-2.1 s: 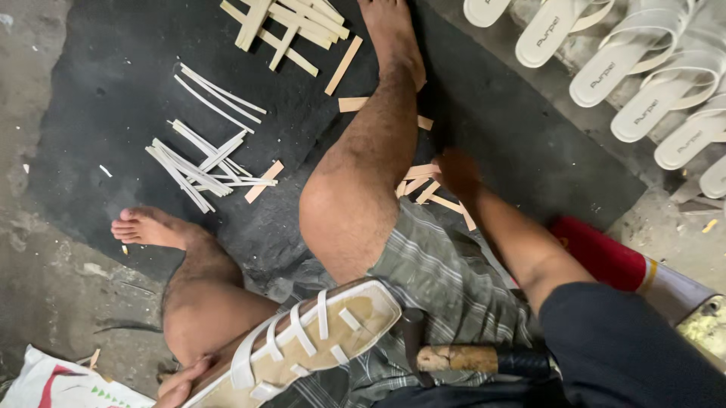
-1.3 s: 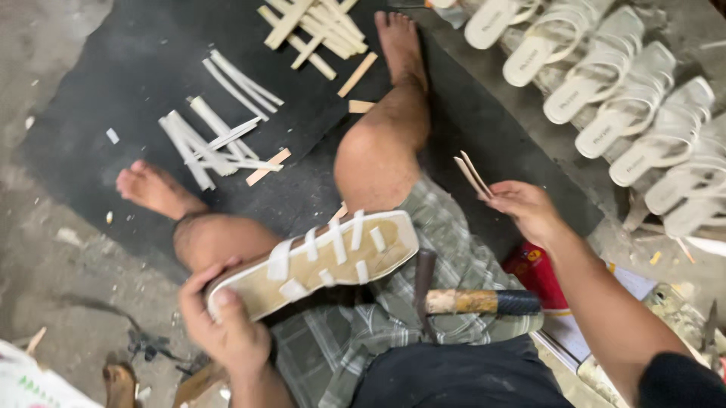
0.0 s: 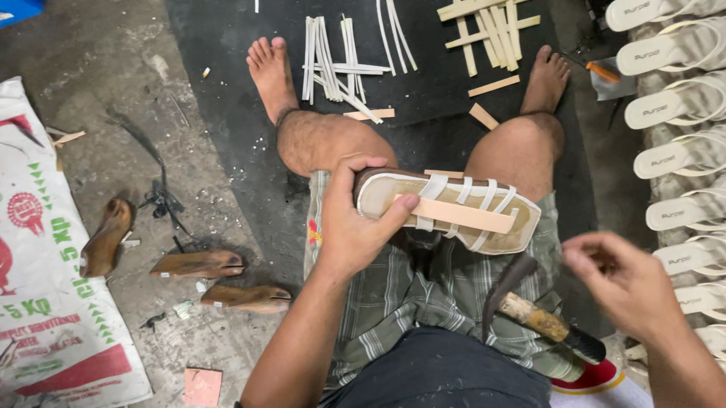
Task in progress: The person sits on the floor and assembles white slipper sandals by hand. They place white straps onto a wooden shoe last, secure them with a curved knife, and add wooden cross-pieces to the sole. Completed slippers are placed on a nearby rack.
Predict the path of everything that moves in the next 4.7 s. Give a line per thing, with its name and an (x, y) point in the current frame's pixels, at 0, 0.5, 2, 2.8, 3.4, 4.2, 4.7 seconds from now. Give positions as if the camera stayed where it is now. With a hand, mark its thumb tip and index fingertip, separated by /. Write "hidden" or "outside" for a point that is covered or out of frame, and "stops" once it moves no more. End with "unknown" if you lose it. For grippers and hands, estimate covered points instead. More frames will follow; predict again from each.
white multi-strap sandal: (447, 211) (431, 203) (396, 181) (325, 138) outside hidden hidden
brown wooden shoe last: (420, 176) (403, 183) (418, 191) (389, 299) hidden hidden hidden
flat tan reinforcing strips: (456, 214) (442, 211) hidden hidden hidden hidden hidden
left hand: (413, 198)/(382, 164) (418, 205)/(378, 168) (322, 202)/(406, 154) (221, 95)/(379, 96) (432, 206)/(433, 189) unknown
right hand: (570, 253)/(572, 238) (439, 214)/(441, 176) (427, 292)/(461, 226) (427, 357)/(414, 292) outside unknown

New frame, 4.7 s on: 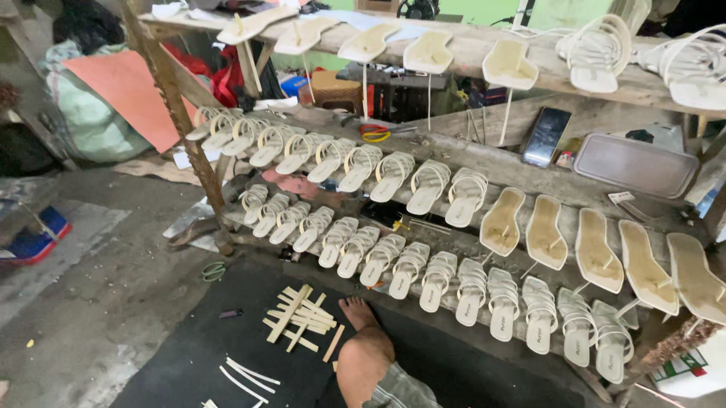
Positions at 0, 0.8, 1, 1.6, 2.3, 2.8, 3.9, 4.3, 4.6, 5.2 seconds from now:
brown wooden shoe last with dark toe spot: outside outside outside outside outside outside outside (383, 406) outside outside
right hand: outside (313, 357)/(309, 350) (277, 378)/(272, 371) outside outside (432, 335)/(430, 333) outside (376, 333)/(372, 381) outside (319, 379)/(310, 370)

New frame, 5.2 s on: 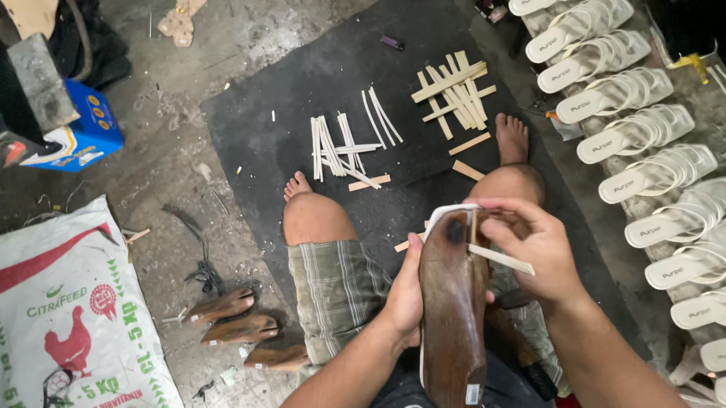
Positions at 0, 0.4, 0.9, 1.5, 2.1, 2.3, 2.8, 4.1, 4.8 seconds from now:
brown wooden shoe last with dark toe spot: (453, 306) (444, 317) (437, 323) (449, 328) (453, 335) (463, 325) (496, 323) (465, 323) (485, 323)
white sole with toe strap: (427, 295) (415, 308) (407, 314) (424, 264) (454, 232) (456, 236) (445, 317) (435, 274) (448, 312)
left hand: (404, 232)/(477, 247) (386, 248)/(443, 247) (429, 277)/(442, 242) (447, 281)/(445, 244) (499, 295)/(463, 269) (462, 294)/(441, 293) (443, 271)/(445, 272) (423, 271)/(417, 271) (482, 271)/(523, 274)
right hand: (493, 226)/(487, 208) (482, 241)/(476, 223) (475, 253)/(472, 231) (488, 261)/(484, 239) (488, 250)/(482, 227) (500, 254)/(495, 232) (544, 236)/(542, 223) (506, 258)/(500, 239) (530, 253)/(524, 237)

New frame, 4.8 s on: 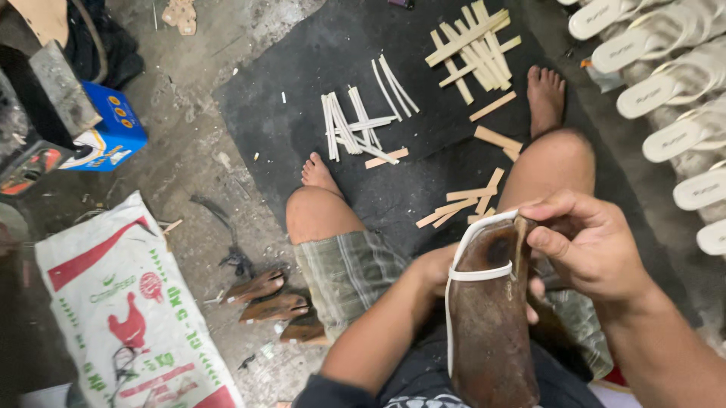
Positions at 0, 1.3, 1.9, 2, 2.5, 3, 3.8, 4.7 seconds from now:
brown wooden shoe last with dark toe spot: (490, 312) (448, 246) hidden hidden hidden hidden hidden (521, 243)
white sole with toe strap: (451, 300) (420, 193) hidden hidden hidden hidden hidden (521, 164)
wide white strap: (480, 62) (480, 62) (480, 62) (480, 62) (493, 63) (497, 64) (491, 61) (519, 296)
left hand: (486, 257)/(534, 258) (446, 277)/(449, 241) unknown
right hand: (539, 236)/(532, 219) (473, 159)/(464, 155) (452, 66)/(452, 56) (442, 74)/(442, 59) (462, 86)/(462, 86) (456, 77)/(462, 79) (457, 73)/(462, 75) (600, 261)/(607, 250)

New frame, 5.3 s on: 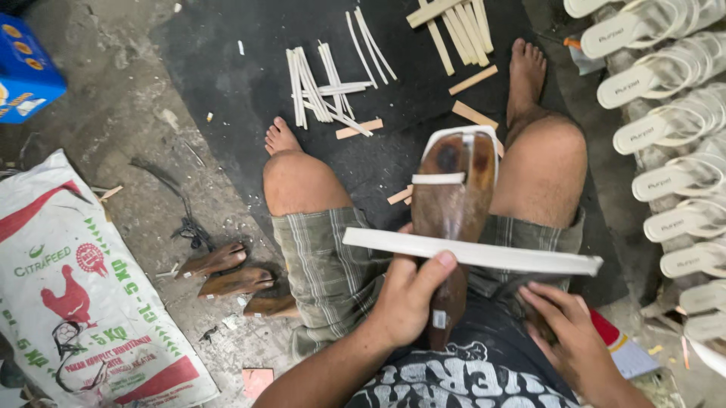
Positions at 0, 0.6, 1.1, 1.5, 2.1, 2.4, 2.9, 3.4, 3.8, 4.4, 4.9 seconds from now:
brown wooden shoe last with dark toe spot: (451, 227) (473, 241) (468, 244) (437, 254) (437, 256) (439, 258) (493, 309) (533, 292) (549, 289) (577, 323) (505, 278)
white sole with toe strap: (459, 133) (481, 152) (514, 199) (474, 242) (476, 245) (479, 247) (560, 282) (497, 252) (522, 256) (556, 280) (472, 237)
wide white strap: (471, 253) (458, 274) (447, 275) (433, 285) (432, 290) (432, 292) (446, 366) (506, 307) (540, 311) (564, 347) (505, 304)
left hand: (447, 257)/(443, 228) (472, 285)/(450, 237) (436, 257)/(449, 242) (388, 252)/(440, 250) (391, 258)/(443, 259) (393, 259)/(443, 261) (428, 318)/(472, 277) (512, 311)/(486, 273) (479, 297)/(489, 298) (503, 335)/(501, 321) (475, 252)/(489, 210)
right hand: (524, 327)/(520, 292) (512, 288)/(506, 266) (493, 289)/(488, 274) (481, 291)/(473, 283) (486, 296)/(476, 288) (483, 299)/(475, 289) (476, 299)/(454, 265) (584, 166)/(559, 173) (635, 171)/(601, 185) (718, 229)/(648, 235) (551, 153)/(544, 160)

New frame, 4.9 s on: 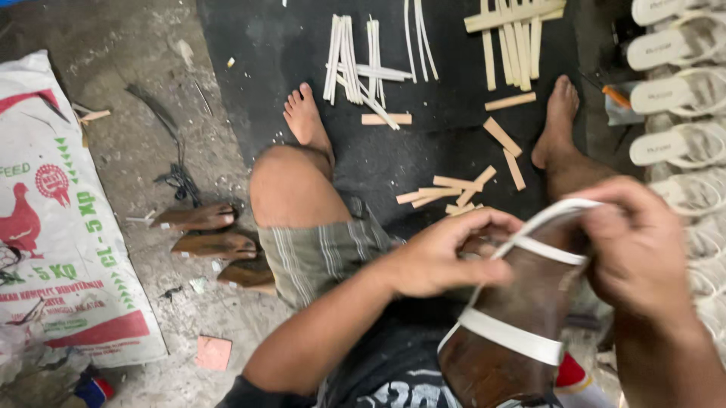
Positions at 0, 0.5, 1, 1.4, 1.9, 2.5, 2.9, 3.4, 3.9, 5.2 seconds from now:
brown wooden shoe last with dark toe spot: (520, 312) (438, 181) (420, 180) (440, 168) (466, 205) (471, 314) (501, 371) (498, 376) (458, 358) (531, 383)
white sole with toe strap: (493, 263) (422, 141) (407, 155) (429, 136) (455, 146) (475, 207) (520, 259) (513, 262) (507, 305) (533, 302)
wide white strap: (510, 337) (434, 223) (443, 232) (451, 238) (461, 247) (466, 326) (492, 396) (490, 407) (453, 400) outside
thin white strap: (408, 41) (408, 41) (407, 22) outside (504, 188) (612, 315) (478, 320) (480, 327) (435, 324) (511, 352)
left hand: (504, 282)/(516, 239) (434, 183)/(425, 168) (418, 184)/(405, 184) (437, 180)/(427, 166) (458, 201)/(450, 175) (474, 279)/(470, 242) (512, 346)/(502, 287) (520, 362)/(498, 290) (446, 335)/(445, 265) (560, 384)/(515, 310)
right hand: (599, 198)/(583, 203) (414, 49)/(418, 49) (396, 28)/(402, 29) outside (501, 199)/(496, 186) (592, 320)/(606, 316) (545, 353)/(545, 334) (529, 348)/(538, 336) (518, 331)/(515, 315) (609, 311)/(572, 260)

